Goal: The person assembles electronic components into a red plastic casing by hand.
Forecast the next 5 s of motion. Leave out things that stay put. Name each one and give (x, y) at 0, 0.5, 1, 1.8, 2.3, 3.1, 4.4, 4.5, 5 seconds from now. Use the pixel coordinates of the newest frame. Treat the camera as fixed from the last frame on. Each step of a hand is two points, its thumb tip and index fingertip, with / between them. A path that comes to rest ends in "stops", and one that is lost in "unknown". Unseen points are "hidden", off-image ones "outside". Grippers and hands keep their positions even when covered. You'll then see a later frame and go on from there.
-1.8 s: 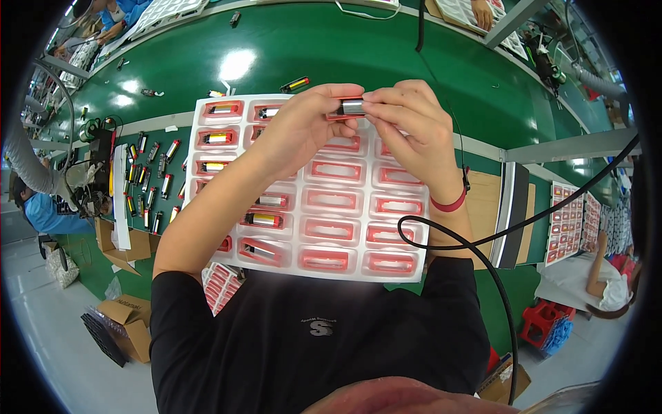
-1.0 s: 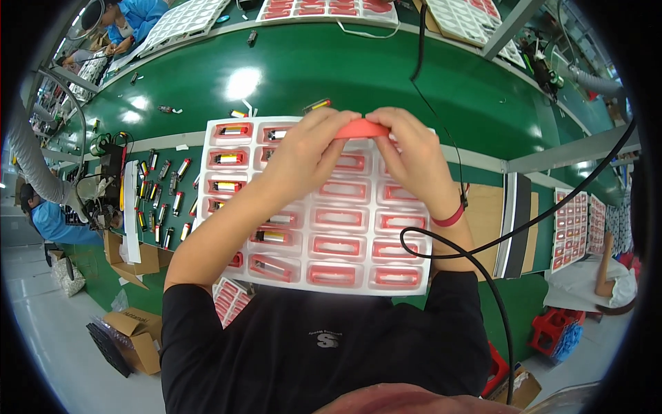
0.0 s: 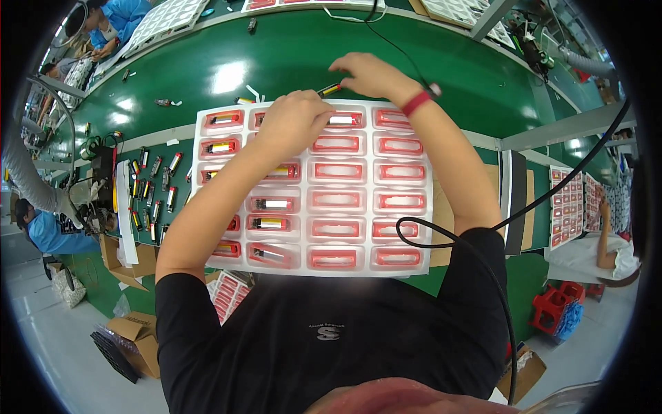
red plastic casing: (337, 144) (336, 142) (319, 116) (341, 127) (344, 127) (348, 131) (339, 140) stops
battery module with circuit board: (330, 90) (350, 77) (367, 108) (346, 126) (349, 124) (350, 136) (339, 140) stops
red plastic casing: (337, 171) (337, 171) (337, 171) (337, 171) (337, 171) (337, 171) (338, 168) (338, 163) (327, 153)
battery module with circuit board: (245, 100) (245, 100) (245, 100) (245, 100) (245, 100) (245, 100) (341, 66) (373, 90) (366, 147)
left hand: (327, 115)/(327, 114) (323, 150)/(325, 144) (319, 138)/(324, 102) (344, 143)/(354, 110) (346, 144)/(353, 110) (334, 146)/(346, 117) (332, 174)/(339, 162) (330, 169)/(338, 148) (335, 161)/(334, 129)
right hand: (342, 84)/(334, 71) (358, 83)/(351, 78) (391, 113)/(379, 100) (372, 132)/(366, 113) (375, 130)/(372, 112) (367, 140)/(359, 117) (347, 75)/(345, 61) (375, 97)/(370, 82) (380, 161)/(378, 142)

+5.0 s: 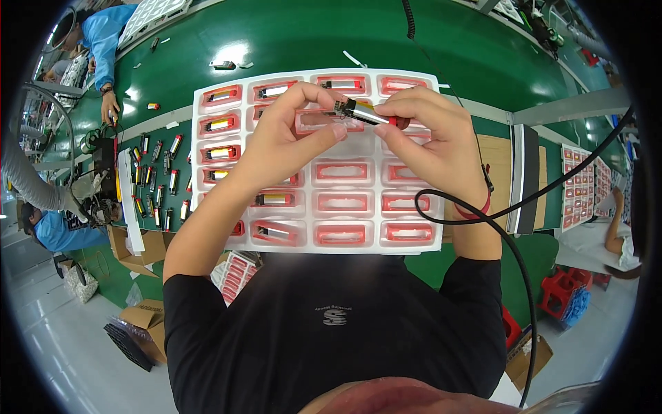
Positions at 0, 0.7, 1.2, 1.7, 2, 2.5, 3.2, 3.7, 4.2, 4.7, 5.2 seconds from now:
red plastic casing: (329, 122) (318, 139) (327, 134) (335, 146) (335, 144) (340, 137) (341, 145) stops
battery module with circuit board: (370, 114) (354, 141) (362, 128) (335, 146) (333, 144) (336, 145) stops
red plastic casing: (341, 171) (341, 171) (341, 171) (341, 171) (341, 171) (341, 171) (341, 171) (342, 173) (308, 139) (337, 115) (337, 124)
battery module with circuit board: (223, 65) (223, 65) (223, 65) (223, 65) (223, 65) (223, 65) (223, 65) (286, 48) (373, 83) (340, 125) (331, 125)
left hand: (338, 130)/(336, 97) (328, 144)/(344, 129) (325, 149)/(344, 117) (341, 163)/(359, 121) (340, 158)/(354, 124) (321, 149)/(337, 123) (326, 145)/(334, 135) (326, 182)/(329, 176) (284, 133)/(301, 119) (311, 110)/(343, 96) (314, 117)/(345, 103)
right hand: (387, 129)/(383, 109) (378, 150)/(373, 138) (386, 143)/(384, 128) (369, 154)/(367, 144) (370, 154)/(358, 144) (371, 150)/(361, 119) (343, 69)/(345, 61) (293, 47)/(286, 43) (403, 63)/(388, 56) (376, 120)/(373, 100) (376, 116)/(373, 100)

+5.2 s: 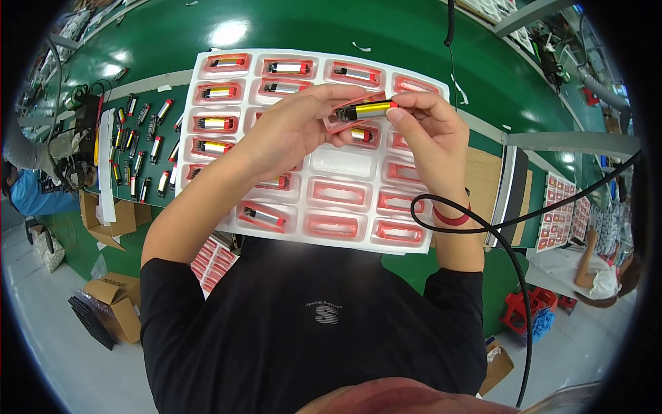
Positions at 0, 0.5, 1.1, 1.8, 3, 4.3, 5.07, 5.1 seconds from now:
red plastic casing: (353, 112) (351, 135) (360, 108) (364, 123) (345, 160) stops
battery module with circuit board: (365, 110) (358, 119) (362, 107) hidden (347, 160) stops
red plastic casing: (338, 194) (338, 194) (338, 194) (338, 194) (338, 194) (345, 192) (345, 114) (347, 114)
battery module with circuit board: (215, 50) (215, 50) (215, 50) (215, 50) (276, 49) (467, 113) (393, 115) (393, 115)
left hand: (333, 100)/(363, 93) (335, 129)/(358, 108) (331, 90)/(369, 89) (336, 134)/(355, 108) (265, 51)/(270, 43) (346, 187)/(352, 179) (337, 130)/(351, 91) (340, 130)/(353, 90)
right hand: (395, 112)/(395, 96) (390, 115)/(387, 93) (389, 107)/(392, 94) (384, 137)/(381, 109) (374, 153)/(373, 140) (422, 99)/(427, 90) (390, 129)/(390, 115) (388, 129)/(388, 115)

